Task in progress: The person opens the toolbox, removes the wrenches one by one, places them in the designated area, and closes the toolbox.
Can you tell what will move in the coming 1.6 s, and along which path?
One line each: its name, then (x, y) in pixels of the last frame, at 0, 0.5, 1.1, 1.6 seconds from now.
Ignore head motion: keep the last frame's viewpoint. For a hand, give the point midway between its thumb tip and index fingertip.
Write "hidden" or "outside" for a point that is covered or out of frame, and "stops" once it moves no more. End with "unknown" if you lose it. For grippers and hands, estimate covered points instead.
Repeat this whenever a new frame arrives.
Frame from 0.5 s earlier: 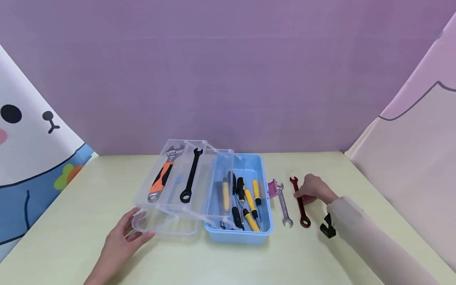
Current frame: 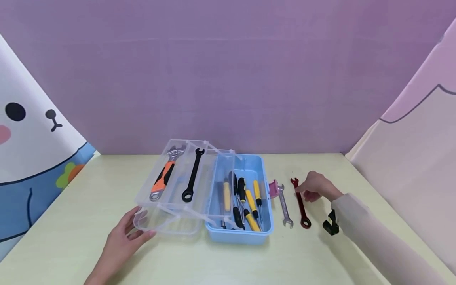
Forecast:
right hand: (298, 194) (295, 184) (287, 168) (271, 154)

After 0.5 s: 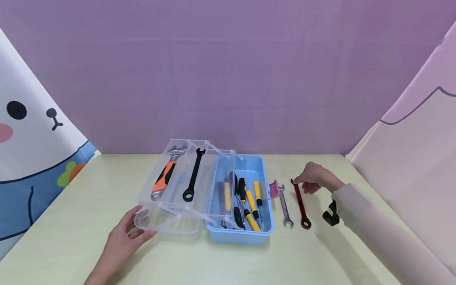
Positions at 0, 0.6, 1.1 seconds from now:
right hand: (296, 185) (287, 169) (272, 154)

